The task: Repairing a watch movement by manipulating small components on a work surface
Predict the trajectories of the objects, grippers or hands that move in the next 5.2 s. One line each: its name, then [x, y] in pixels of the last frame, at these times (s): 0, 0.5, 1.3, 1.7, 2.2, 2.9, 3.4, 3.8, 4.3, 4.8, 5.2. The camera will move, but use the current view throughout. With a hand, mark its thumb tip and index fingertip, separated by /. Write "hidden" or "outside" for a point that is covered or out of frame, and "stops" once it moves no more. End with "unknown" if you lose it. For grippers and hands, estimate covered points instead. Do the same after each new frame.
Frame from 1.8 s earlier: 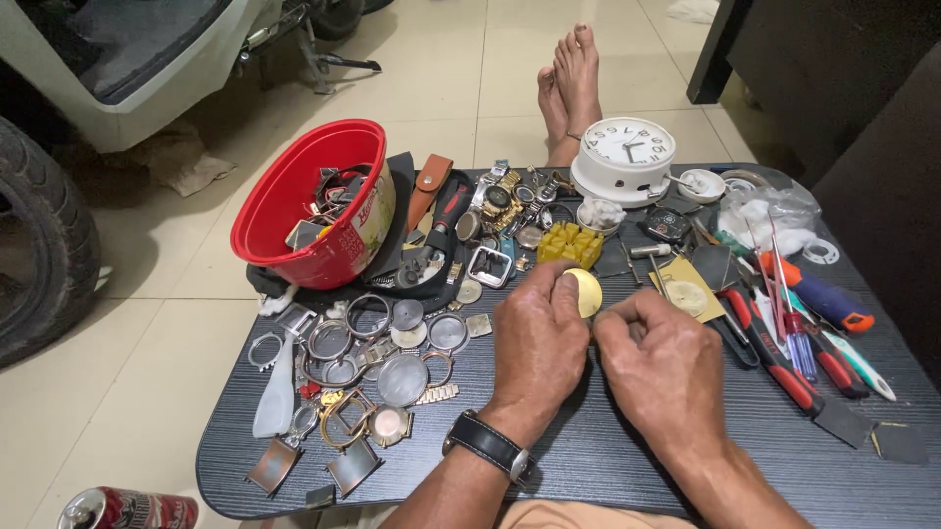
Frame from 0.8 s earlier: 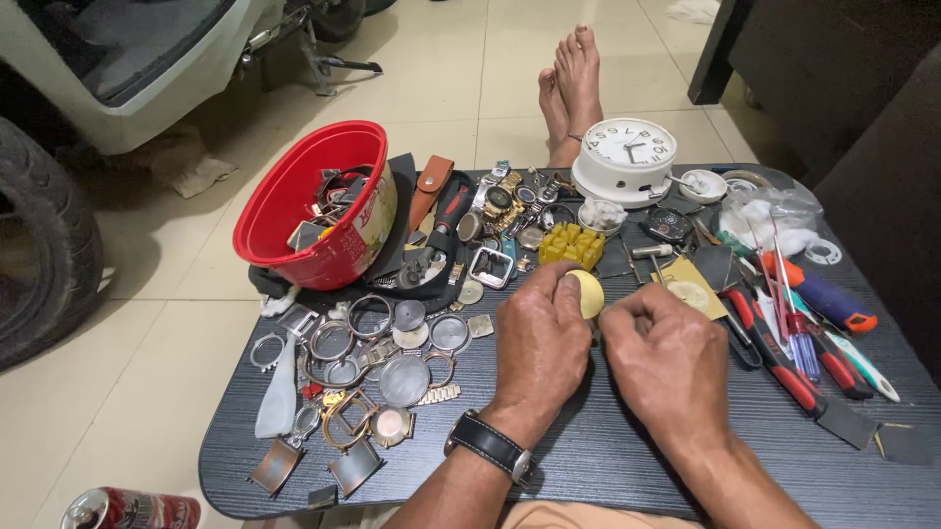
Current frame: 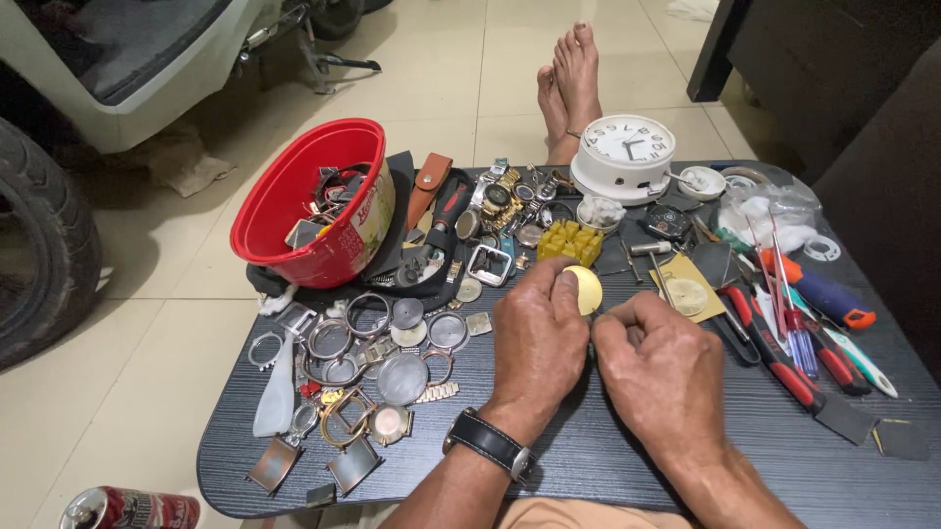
left hand: [568, 283]/[573, 265] [567, 282]/[572, 267] [569, 283]/[574, 268] [571, 285]/[576, 270] [568, 280]/[576, 267] [575, 287]/[582, 275] [577, 289]/[584, 280] [577, 290]/[584, 278] [575, 283]/[579, 273] [577, 286]/[584, 277] [577, 290]/[586, 284]
right hand: [613, 328]/[610, 337] [614, 322]/[610, 335] [614, 317]/[613, 328] [618, 304]/[616, 316] [629, 302]/[625, 317] [620, 309]/[618, 320] stops

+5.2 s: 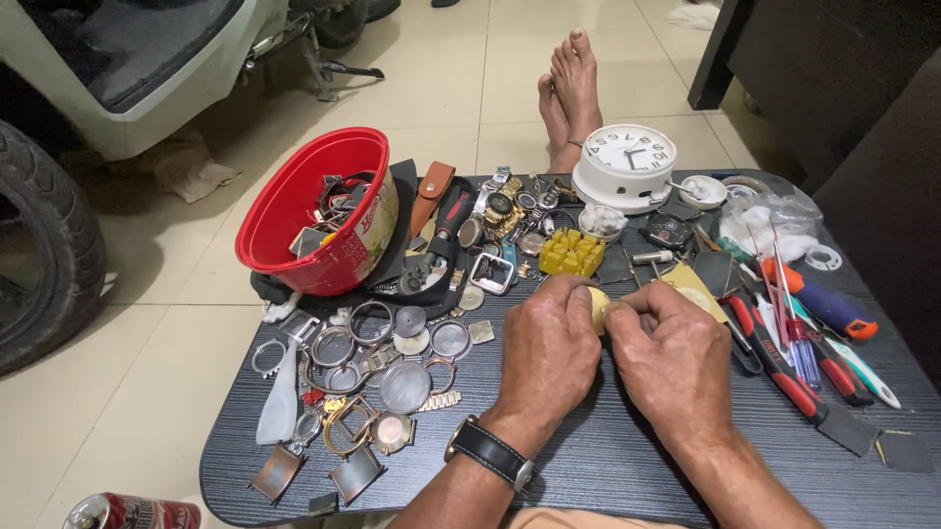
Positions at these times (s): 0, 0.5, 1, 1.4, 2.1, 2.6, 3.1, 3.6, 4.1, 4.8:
round gold watch dial: [595, 309] [581, 291] [582, 294] [579, 295] [582, 297] [581, 295] stops
left hand: [580, 297]/[589, 291] [576, 290]/[570, 272] [573, 292]/[576, 272] [572, 293]/[570, 271] [574, 293]/[574, 273] [573, 290]/[578, 270] [567, 279]/[576, 267] [560, 275]/[572, 262] [565, 283]/[575, 266] [561, 276]/[575, 263]
right hand: [621, 316]/[620, 329] [617, 314]/[629, 310] [620, 316]/[618, 326] [617, 327]/[613, 338] [619, 320]/[619, 331] [619, 315]/[619, 325] [612, 311]/[609, 313] [608, 312]/[603, 313] [605, 322]/[604, 332] [607, 310]/[603, 310]

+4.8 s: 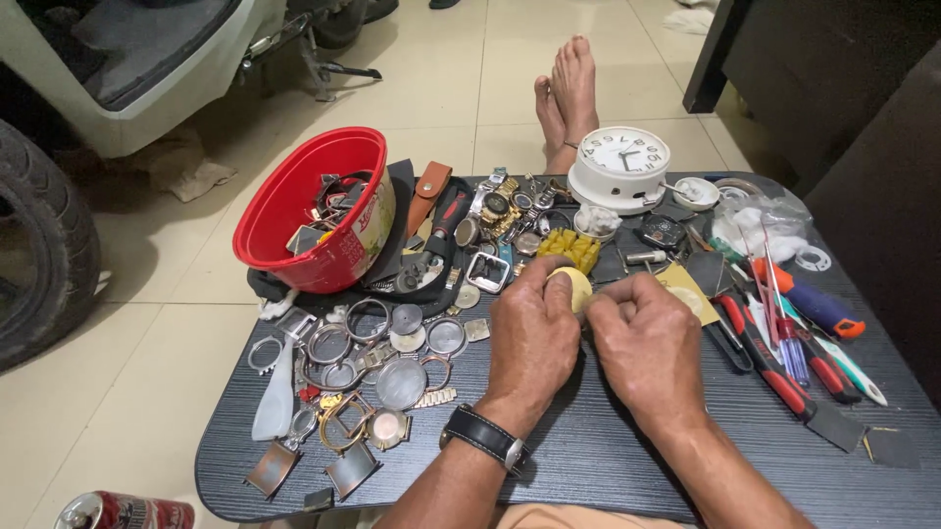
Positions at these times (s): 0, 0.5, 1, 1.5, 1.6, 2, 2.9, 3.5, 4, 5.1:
left hand: [555, 274]/[569, 262] [555, 275]/[570, 262] [553, 274]/[565, 261] [560, 282]/[570, 266] [561, 282]/[571, 267] [563, 280]/[573, 265] [570, 276]/[570, 282] [556, 278]/[561, 262] [557, 280]/[565, 263] [564, 283]/[577, 267]
right hand: [600, 309]/[596, 309] [600, 318]/[593, 317] [604, 312]/[597, 314] [607, 300]/[608, 311] [607, 305]/[605, 314] [616, 293]/[612, 294] [591, 297]/[586, 301] [603, 306]/[599, 315] stops

